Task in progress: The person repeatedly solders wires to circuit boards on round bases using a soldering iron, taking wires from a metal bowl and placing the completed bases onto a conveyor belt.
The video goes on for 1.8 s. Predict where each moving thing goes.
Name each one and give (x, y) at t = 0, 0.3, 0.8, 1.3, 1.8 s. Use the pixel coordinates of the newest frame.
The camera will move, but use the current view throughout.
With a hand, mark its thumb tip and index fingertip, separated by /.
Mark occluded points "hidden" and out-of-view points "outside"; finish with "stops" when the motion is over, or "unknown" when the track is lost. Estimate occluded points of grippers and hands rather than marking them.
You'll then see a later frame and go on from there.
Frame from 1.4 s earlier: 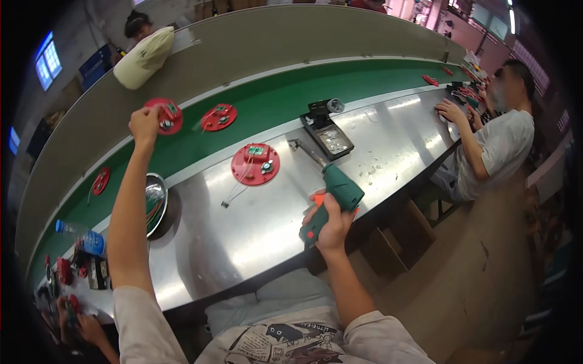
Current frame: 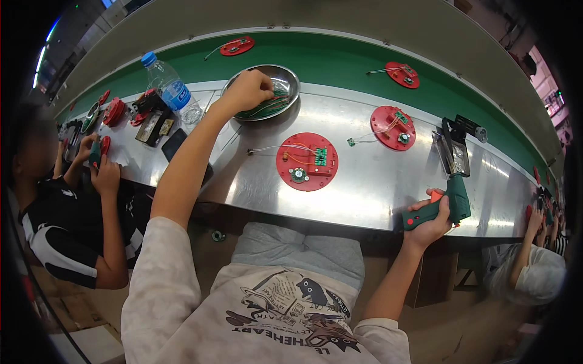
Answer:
green soldering gun: (455, 198) (456, 198) (453, 193) (452, 193) (391, 206)
thin wire: hidden hidden (276, 83) (280, 86) (310, 151)
left hand: (270, 94)/(270, 92) (269, 84)/(270, 81) (269, 70)/(272, 67) (274, 83)/(278, 79) (304, 162)/(305, 157)
right hand: (447, 198)/(436, 190) (448, 197)/(437, 188) (445, 195)/(434, 188) (443, 196)/(434, 187) (375, 225)/(378, 197)

